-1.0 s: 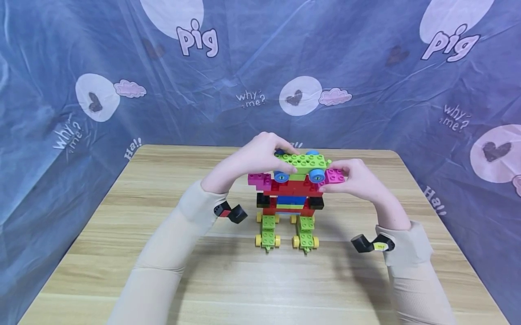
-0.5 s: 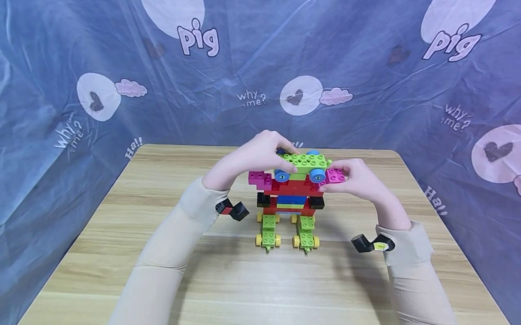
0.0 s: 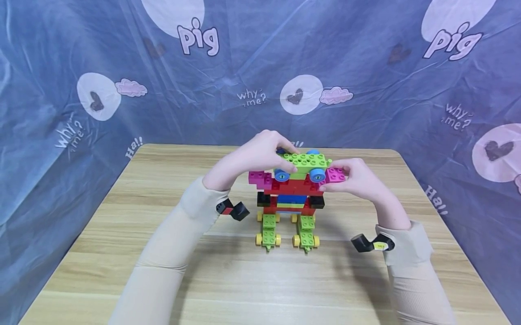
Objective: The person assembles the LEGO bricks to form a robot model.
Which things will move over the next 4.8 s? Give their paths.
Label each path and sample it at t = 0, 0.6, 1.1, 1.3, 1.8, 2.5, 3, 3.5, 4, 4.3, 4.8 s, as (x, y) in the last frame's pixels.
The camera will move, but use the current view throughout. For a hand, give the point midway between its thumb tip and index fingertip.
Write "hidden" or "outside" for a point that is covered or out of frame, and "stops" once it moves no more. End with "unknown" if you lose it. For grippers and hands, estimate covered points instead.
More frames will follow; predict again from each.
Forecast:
left hand: (305, 162) (304, 163) (304, 163) (307, 163) (312, 161) (312, 162) (311, 161) (311, 162) (300, 158) (289, 160) (276, 173)

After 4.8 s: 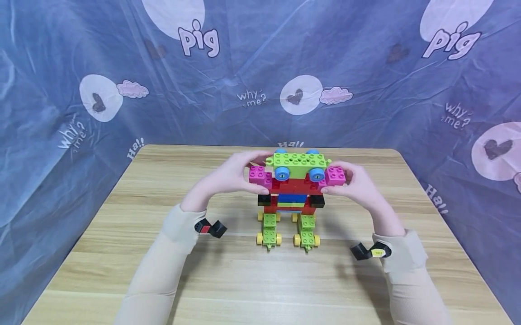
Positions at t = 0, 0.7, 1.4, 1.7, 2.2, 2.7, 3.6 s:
multicolored LEGO robot model: (292, 195) (292, 195) (292, 195) (292, 195) (288, 192) (280, 188) (273, 182)
left hand: (276, 172) (271, 181) (274, 187) (274, 187) (270, 184) (263, 179) (255, 172)
right hand: (330, 181) (324, 187) (322, 187) (322, 186) (318, 184) (310, 180) (302, 173)

